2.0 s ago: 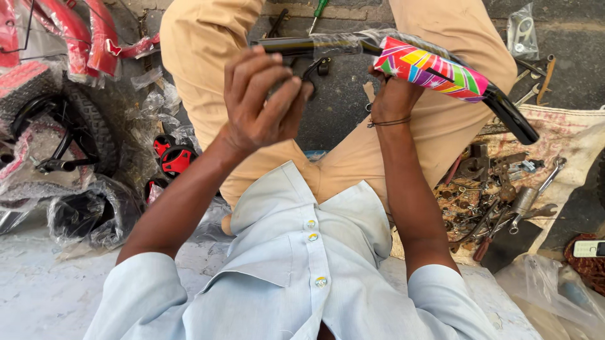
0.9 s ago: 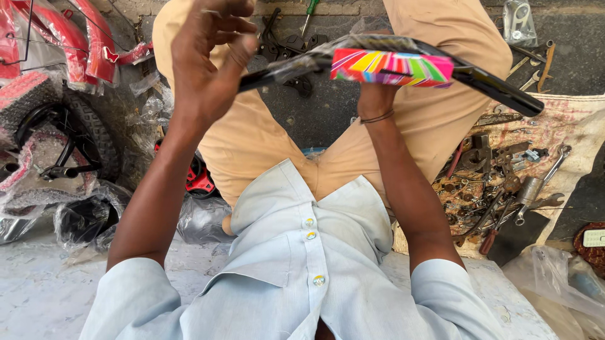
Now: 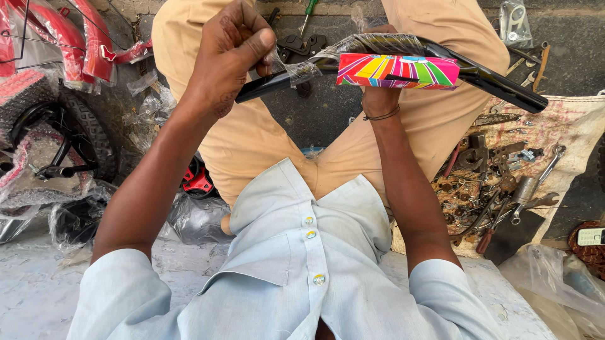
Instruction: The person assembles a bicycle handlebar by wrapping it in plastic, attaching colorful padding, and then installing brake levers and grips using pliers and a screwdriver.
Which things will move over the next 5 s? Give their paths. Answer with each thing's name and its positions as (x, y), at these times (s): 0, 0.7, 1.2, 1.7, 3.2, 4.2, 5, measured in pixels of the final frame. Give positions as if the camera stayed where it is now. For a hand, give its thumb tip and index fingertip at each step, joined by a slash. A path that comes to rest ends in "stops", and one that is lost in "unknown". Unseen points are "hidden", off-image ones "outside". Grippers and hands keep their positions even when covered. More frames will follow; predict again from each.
black handlebar with colorful pad: (395, 64) (397, 70) (422, 52) (423, 64) (311, 59) (309, 69) (309, 69)
clear plastic wrap: (301, 68) (314, 78) (373, 40) (372, 48) hidden (291, 66) (291, 66)
black brake lever: hidden hidden hidden hidden (274, 81) (316, 42) (346, 19)
left hand: (271, 33)/(261, 37) (304, 72)/(284, 77) (331, 117)/(324, 109) (257, 79)/(276, 73) (169, 116)/(171, 124) (171, 115)/(168, 113) (238, 97)/(233, 86)
right hand: (362, 57)/(367, 47) (359, 61)/(363, 55) (395, 46)/(391, 53) (404, 61)/(407, 50) (283, 73)/(289, 79) (330, 27)/(331, 25) (348, 14)/(352, 13)

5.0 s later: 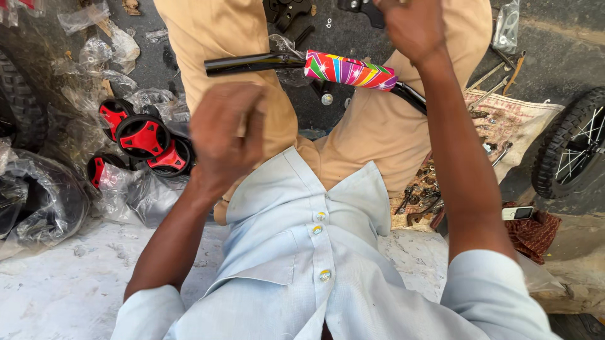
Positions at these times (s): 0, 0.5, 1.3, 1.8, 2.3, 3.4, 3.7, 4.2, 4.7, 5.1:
black handlebar with colorful pad: (348, 71) (348, 71) (348, 71) (348, 71) (348, 71) (348, 71) (317, 66) (304, 67) stops
black brake lever: (364, 9) (394, 123) (390, 139) (394, 144) (412, 143) (429, 139) (436, 101) (433, 74) (437, 63) (417, 71)
left hand: (259, 101)/(258, 90) (359, 93)/(380, 124) (377, 123)/(397, 125) (384, 128)/(399, 132) (390, 136)/(406, 135) (397, 163)/(424, 122) (372, 87)/(366, 64) (375, 89)/(357, 68) (374, 83)/(353, 67) (374, 79)/(354, 66)
right hand: (367, 4)/(370, 4) (403, 129)/(409, 108) (408, 166)/(406, 152) (416, 155)/(429, 127) (418, 148)/(421, 129) (408, 150)/(408, 135) (437, 107)/(416, 100) (437, 81)/(409, 76) (437, 72)/(418, 67) (438, 61)/(422, 62)

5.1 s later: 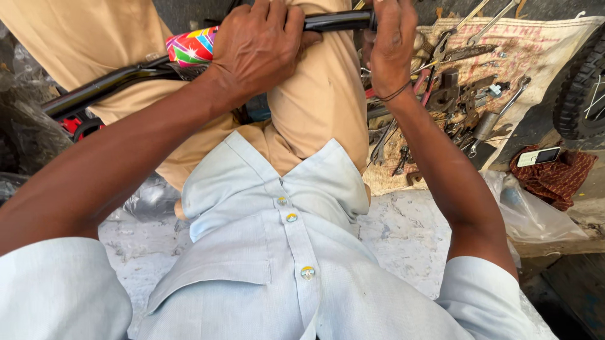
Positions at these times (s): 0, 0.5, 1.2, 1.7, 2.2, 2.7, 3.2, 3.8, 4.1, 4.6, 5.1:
black handlebar with colorful pad: (216, 45) (213, 57) (196, 42) (207, 23) outside (177, 0) outside (131, 7) (150, 11) (163, 36) (182, 17)
black brake lever: (372, 14) (360, 16) (368, 33) outside outside outside outside outside outside (359, 14) outside
pink-handled pliers: (425, 77) (425, 77) (425, 77) (415, 87) (556, 122) (434, 101) (383, 109) outside (344, 98) (408, 85) (532, 110)
left hand: (313, 38)/(284, 27) (313, 40)/(283, 17) (246, 57)/(227, 37) (230, 39)/(239, 50) outside/(215, 10) (199, 23)/(224, 49) (193, 23)/(215, 60) (167, 37)/(185, 50) (196, 33)/(219, 76) (187, 48)/(210, 58) (212, 46)/(235, 71)
right hand: outside outside/(349, 4) (431, 84)/(431, 81) (416, 91)/(436, 90) (493, 151)/(516, 129) (462, 170)/(499, 159) (402, 127)/(428, 99) outside (370, 107)/(410, 77) (413, 120)/(409, 104) (452, 126)/(429, 102)

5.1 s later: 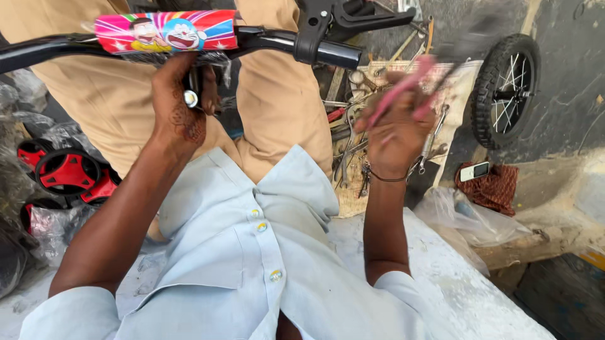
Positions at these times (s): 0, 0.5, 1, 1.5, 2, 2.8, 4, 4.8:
black handlebar with colorful pad: (166, 36) (169, 50) (206, 45) (215, 40) (226, 105) (224, 158) (229, 106) (67, 107)
black brake lever: (326, 21) (322, 36) (362, 44) (335, 51) (310, 75) (304, 138) (327, 80) (187, 51)
pink-handled pliers: (430, 76) (483, 113) (372, 120) (344, 104) (364, 140) (349, 120) stops
left hand: (191, 58)/(210, 80) (192, 70)/(210, 88) (211, 54)/(226, 81) (230, 61)/(240, 78) (212, 95)/(214, 96) (227, 100)/(222, 108) (226, 87)/(223, 96) (86, 96)/(134, 101)
right hand: (385, 103)/(367, 91) (414, 115)/(403, 96) (387, 115)/(364, 112) (327, 125)/(326, 122) (354, 134)/(375, 105) (299, 168)/(281, 114) (311, 88)/(320, 56) (345, 44)/(346, 29)

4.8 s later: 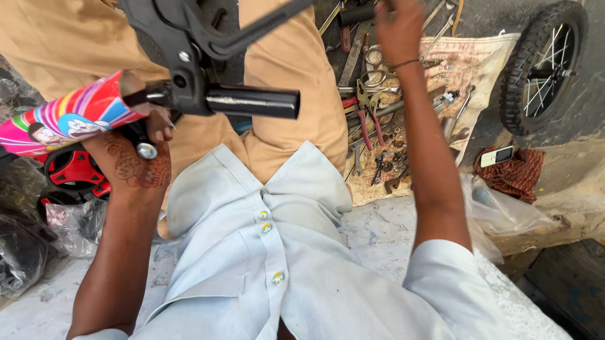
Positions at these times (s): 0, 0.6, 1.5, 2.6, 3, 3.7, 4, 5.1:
black handlebar with colorful pad: (66, 115) (172, 93) (157, 146) (115, 87) (137, 54) (112, 46) (119, 58) (140, 61)
black brake lever: (189, 42) (328, 59) (342, 117) (248, 46) (285, 12) outside outside outside
pink-handled pliers: (367, 111) (367, 111) (367, 111) (367, 111) (383, 126) outside (489, 114) (425, 134)
black rubber grip: (388, 8) (416, 138) (403, 201) (323, 69) (341, 42) (343, 29) (334, 36) (336, 57)
left hand: (85, 101)/(136, 102) (189, 77)/(210, 85) (175, 147)/(181, 164) (132, 94)/(159, 108) (141, 52)/(161, 58) (117, 40)/(149, 44) (124, 50)/(152, 51) (155, 53)/(184, 64)
right hand: (375, 14)/outside (392, 138)/(409, 121) (363, 209)/(376, 168) unknown

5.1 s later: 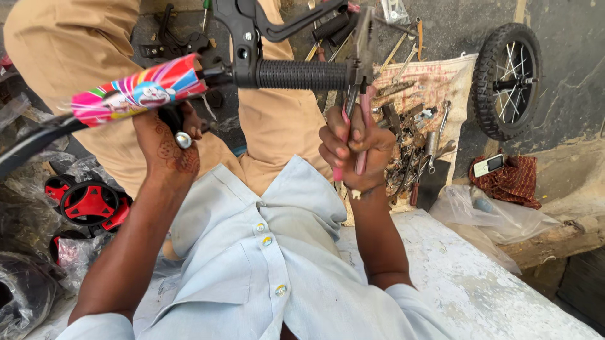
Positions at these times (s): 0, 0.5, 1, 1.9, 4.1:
black handlebar with colorful pad: (138, 93) (161, 67) (115, 79) (136, 81) (211, 47)
black brake lever: (251, 28) (266, 29) (224, 35) (240, 47) hidden
black brake lever: (214, 98) (214, 98) (214, 98) (214, 98) (230, 105)
pink-handled pliers: (357, 94) (361, 89) (518, 135) (411, 97) (269, 76)
black rubber grip: (302, 75) (319, 51) (282, 37) (294, 50) (265, 38)
left hand: (150, 85)/(175, 93) (158, 72)/(173, 77) (125, 77)/(150, 83) (136, 82)/(153, 83) (204, 34)/(199, 35)
right hand: (356, 139)/(352, 127) (349, 131)/(356, 118) (429, 93)/(446, 86) (386, 117)/(399, 102) (229, 110)/(238, 99)

